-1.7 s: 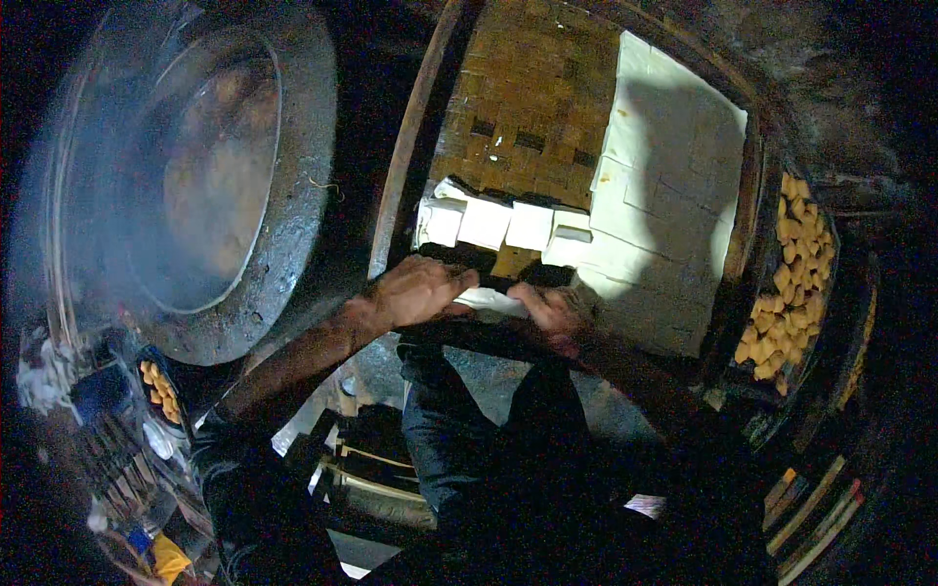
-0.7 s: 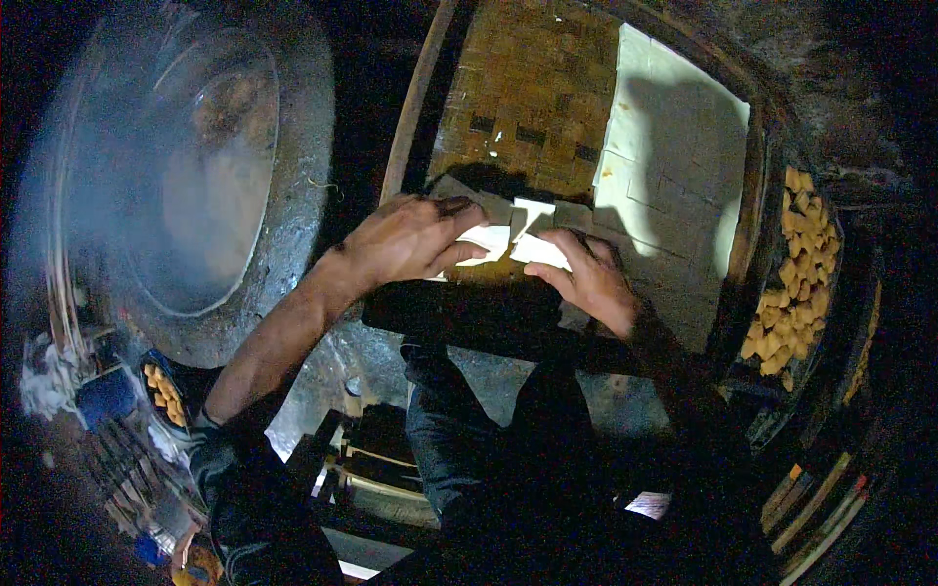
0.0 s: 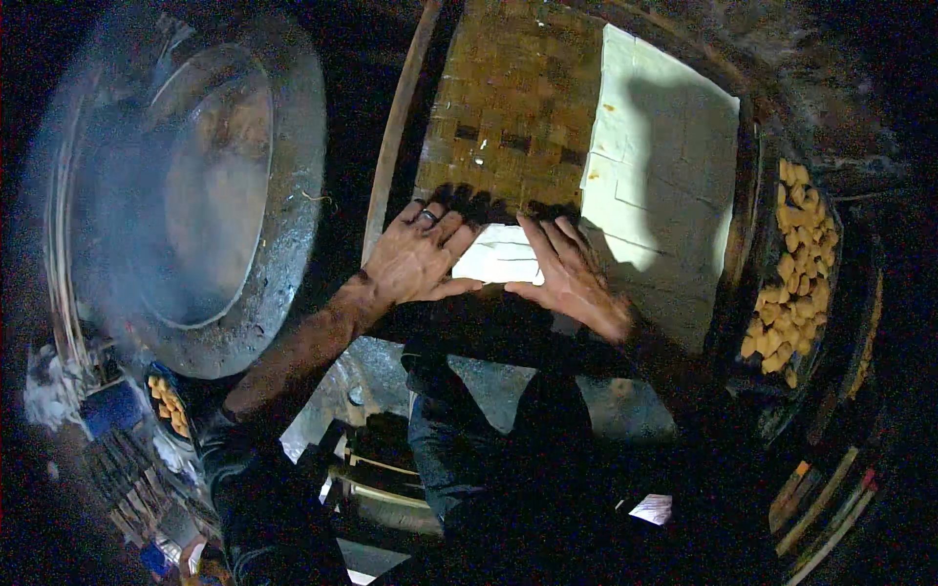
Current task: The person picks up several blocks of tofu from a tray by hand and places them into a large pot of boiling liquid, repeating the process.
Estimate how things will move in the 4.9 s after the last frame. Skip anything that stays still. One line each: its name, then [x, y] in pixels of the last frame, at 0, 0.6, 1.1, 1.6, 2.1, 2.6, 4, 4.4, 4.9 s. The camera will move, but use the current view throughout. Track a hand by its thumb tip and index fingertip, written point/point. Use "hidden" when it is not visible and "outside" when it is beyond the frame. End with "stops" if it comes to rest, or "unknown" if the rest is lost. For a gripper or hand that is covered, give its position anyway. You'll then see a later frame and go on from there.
stack of white tofu blocks: [498, 255] [496, 248] [492, 260] [409, 249] [214, 248] [219, 258] hidden hidden hidden
stack of white tofu blocks: [654, 103] [654, 103] [654, 103] [654, 103] [654, 103] [654, 103] [654, 103] [642, 59] [649, 61]
left hand: [475, 284]/[473, 223] [478, 278]/[479, 215] [468, 272]/[476, 235] [393, 250]/[399, 230] [224, 263]/[224, 248] [284, 301]/[270, 272] [621, 59]/[615, 41] [623, 61]/[615, 48] [608, 70]/[607, 47]
right hand: [515, 282]/[528, 222] [528, 280]/[523, 220] [524, 269]/[524, 232] [493, 243]/[473, 212] [239, 240]/[244, 226] [256, 249]/[240, 228] [653, 68]/[653, 51] [662, 81]/[656, 68] [665, 89]/[654, 64]

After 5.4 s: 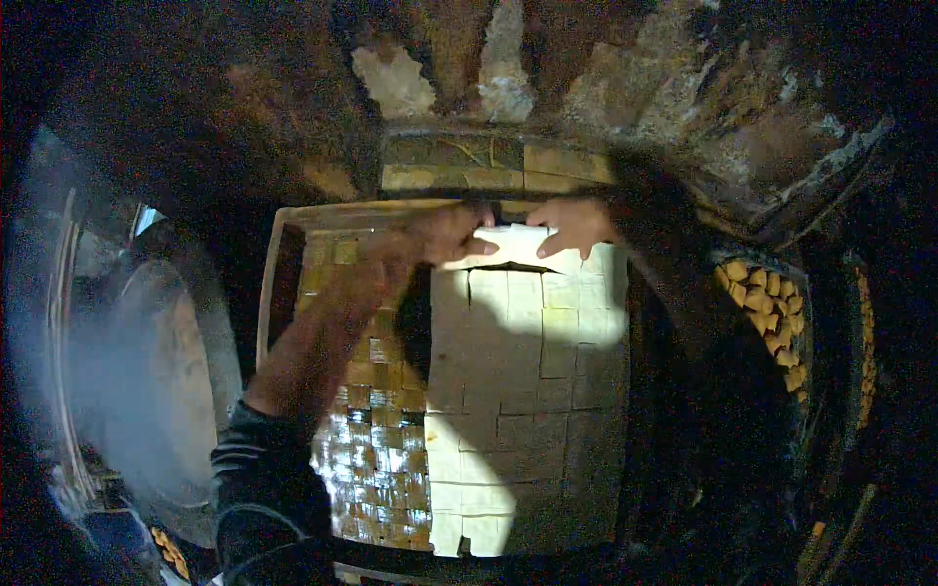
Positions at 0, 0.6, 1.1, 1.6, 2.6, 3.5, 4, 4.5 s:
stack of white tofu blocks: [511, 245] [511, 288] [521, 290] [507, 290] [521, 331] [521, 337] [507, 319] [507, 354]
left hand: [504, 251]/[495, 236] [495, 294]/[488, 262] [508, 296]/[494, 264] [498, 303]/[485, 275] [511, 340]/[492, 307] [510, 366]/[491, 312] [508, 342]/[494, 307] [507, 360]/[496, 316]
right hand: [551, 266]/[539, 236] [532, 306]/[531, 267] [528, 307]/[538, 280] [527, 313]/[526, 284] [516, 356]/[526, 304] [521, 371]/[529, 312] [522, 352]/[522, 299] [517, 375]/[526, 325]

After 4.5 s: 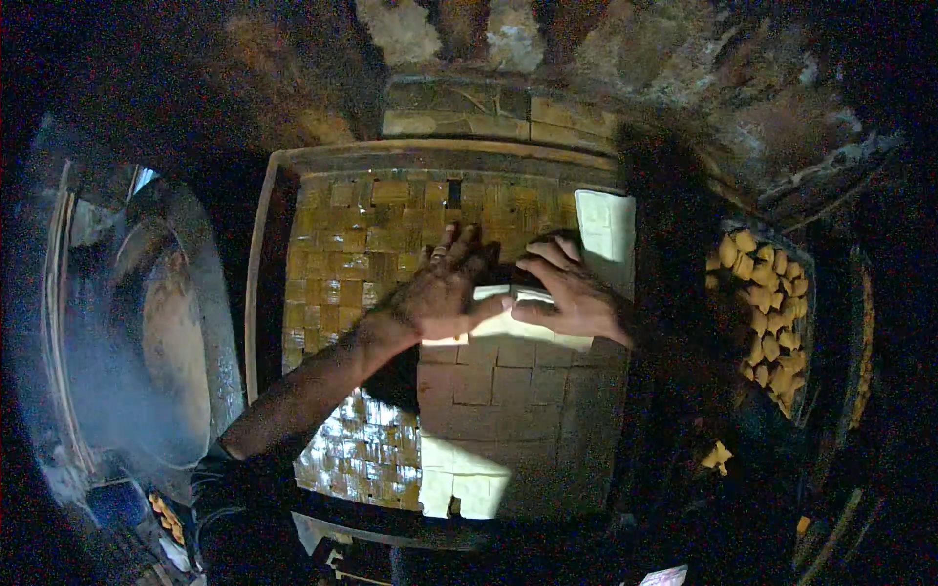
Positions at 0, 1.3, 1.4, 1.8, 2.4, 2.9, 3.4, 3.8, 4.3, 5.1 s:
stack of white tofu blocks: [510, 302] [515, 305] [517, 304] [522, 312] [521, 311] [519, 334] [512, 340] [518, 336] [513, 353] [297, 520]
left hand: [511, 308]/[500, 261] [518, 323]/[496, 261] [517, 323]/[491, 259] [521, 335]/[497, 279] [515, 336]/[502, 282] [506, 370]/[498, 295] [492, 369]/[491, 305] [487, 352]/[495, 298] [444, 343]/[442, 359] [228, 520]/[258, 488]
right hand: [519, 324]/[531, 273] [520, 340]/[533, 280] [520, 344]/[536, 280] [521, 351]/[531, 289] [524, 353]/[525, 284] [528, 370]/[537, 293] [536, 367]/[538, 307] [545, 340]/[533, 300] [570, 339]/[539, 363] [295, 446]/[310, 457]

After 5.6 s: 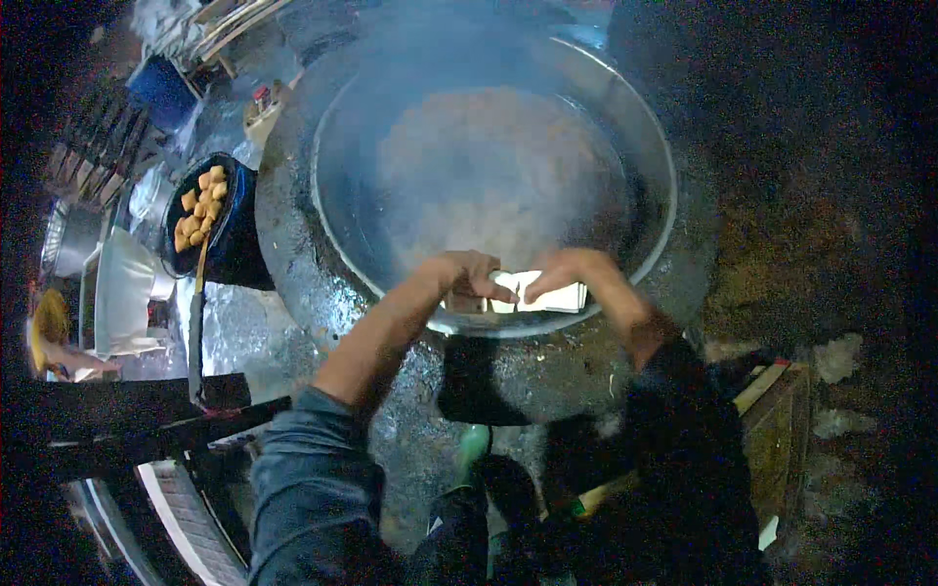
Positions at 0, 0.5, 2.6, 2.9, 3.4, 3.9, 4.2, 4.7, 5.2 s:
stack of white tofu blocks: hidden hidden [719, 567] [715, 566] [712, 559] [702, 564] [704, 558] [711, 565] [686, 576]
left hand: [512, 306]/[496, 278] outside [706, 550]/[715, 532] [694, 546]/[719, 525] [682, 545]/[709, 528] [686, 549]/[693, 525] [691, 550]/[699, 524] [692, 555]/[703, 530] [668, 571]/[691, 544]
right hand: [533, 305]/[538, 287] outside/[659, 566] [701, 561]/[712, 547] [686, 570]/[713, 550] [685, 560]/[711, 542] [684, 558]/[703, 543] [682, 560]/[691, 541] [683, 557]/[702, 540] [655, 571]/[686, 551]

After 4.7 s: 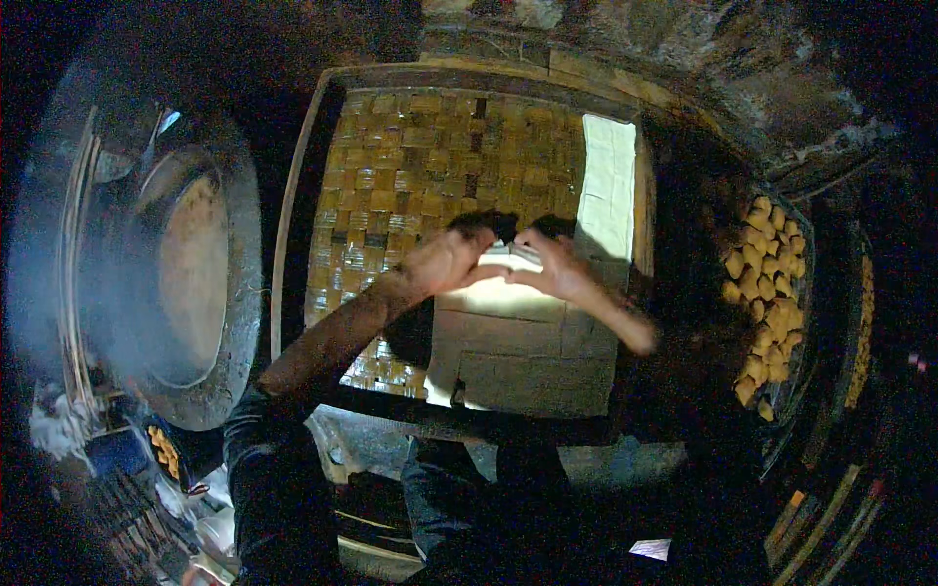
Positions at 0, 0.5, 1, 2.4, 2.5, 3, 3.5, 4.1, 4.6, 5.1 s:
stack of white tofu blocks: [507, 264] [489, 307] [498, 305] [221, 370] [208, 345] [196, 341] hidden hidden hidden hidden
stack of white tofu blocks: [509, 374] [509, 374] [509, 374] [509, 374] [509, 374] [509, 374] [509, 374] [492, 339] stops
left hand: [495, 277]/[476, 244] [487, 319]/[476, 270] [494, 330]/[484, 272] [200, 378]/[214, 369] [202, 365]/[202, 352] [220, 350]/[213, 342] [521, 464]/[516, 462] [474, 339]/[472, 315] stops
right hand: [502, 286]/[511, 247] [499, 328]/[508, 274] [508, 337]/[516, 280] [217, 337]/[231, 323] [208, 339]/[207, 322] [209, 327]/[198, 317] [532, 379]/[532, 360] [503, 345]/[515, 313] stops

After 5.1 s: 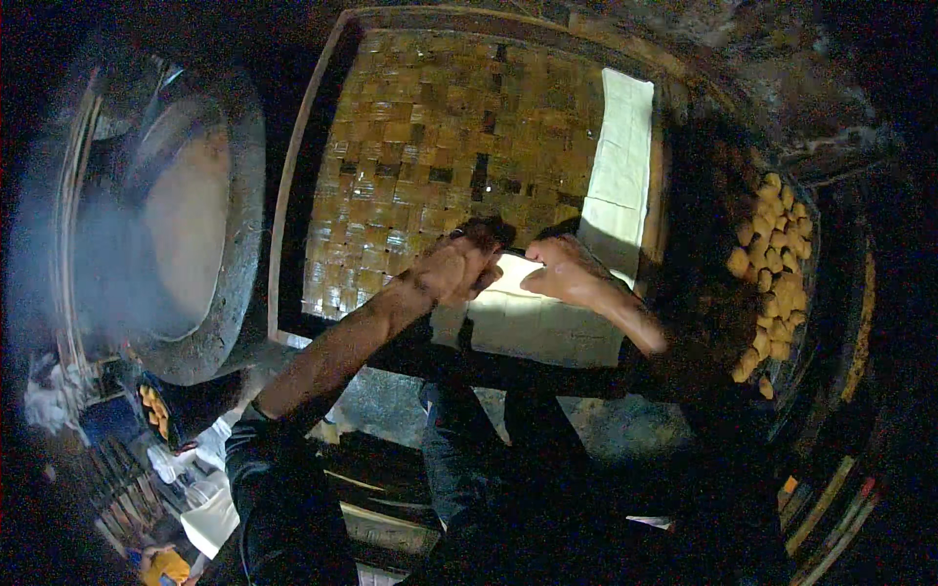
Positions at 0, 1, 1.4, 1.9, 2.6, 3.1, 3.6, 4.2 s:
stack of white tofu blocks: [510, 274] [509, 289] [503, 308] [493, 311] [501, 316] [506, 314] [504, 328] [503, 318]
left hand: [494, 278]/[489, 258] [494, 305]/[493, 275] [492, 313]/[490, 271] [484, 313]/[478, 269] [487, 324]/[491, 278] [481, 334]/[495, 284] [494, 342]/[503, 299] [490, 338]/[488, 292]
right hand: [523, 286]/[532, 258] [515, 309]/[515, 282] [518, 319]/[524, 276] [507, 320]/[517, 281] [511, 337]/[520, 294] [515, 337]/[520, 292] [532, 323]/[528, 309] [525, 302]/[527, 304]

